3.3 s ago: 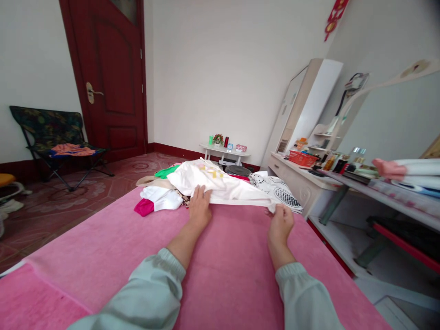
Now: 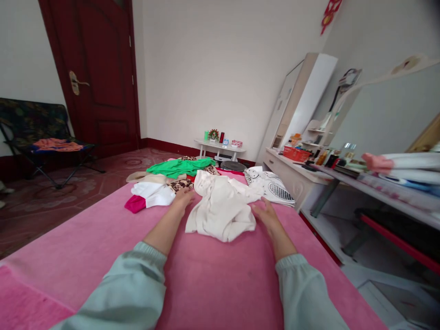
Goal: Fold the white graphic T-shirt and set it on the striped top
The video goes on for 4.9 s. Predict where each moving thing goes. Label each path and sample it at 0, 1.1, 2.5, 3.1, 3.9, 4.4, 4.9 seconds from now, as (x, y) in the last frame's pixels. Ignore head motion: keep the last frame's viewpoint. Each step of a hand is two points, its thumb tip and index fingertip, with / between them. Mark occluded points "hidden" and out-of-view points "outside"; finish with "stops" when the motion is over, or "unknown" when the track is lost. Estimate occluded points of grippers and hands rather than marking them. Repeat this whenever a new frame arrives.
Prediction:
white T-shirt with yellow graphic: (222, 207) (227, 190) (228, 224) (233, 237) (233, 231) (232, 227) (232, 231)
left hand: (198, 186)/(195, 184) (192, 187)/(188, 178) (178, 225)/(184, 221) (210, 223)/(213, 213) (228, 206)/(226, 198) (228, 205)/(224, 191) (227, 205)/(222, 192)
right hand: (251, 202)/(255, 196) (278, 198)/(280, 198) (294, 236)/(292, 231) (289, 256)/(287, 259) (257, 192)/(258, 190) (249, 177)/(252, 183) (241, 195)/(242, 193)

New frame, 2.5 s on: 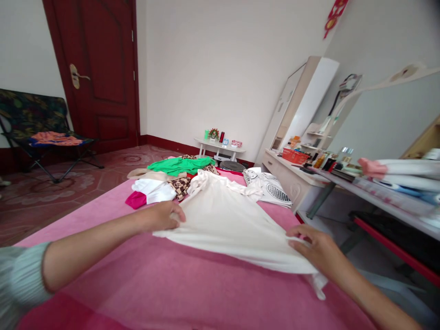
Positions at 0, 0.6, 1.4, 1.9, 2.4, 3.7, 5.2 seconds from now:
white T-shirt with yellow graphic: (227, 223) (231, 235) (231, 229) (230, 226) (230, 230) (232, 226) (226, 229)
left hand: (178, 222)/(184, 218) (209, 221)/(212, 211) (227, 205)/(225, 197) (227, 204)/(223, 191) stops
right hand: (290, 235)/(288, 231) (285, 254)/(282, 257) (256, 192)/(256, 190) (248, 177)/(250, 183) (240, 195)/(240, 193) (263, 185)/(266, 187) (266, 187)/(270, 190)

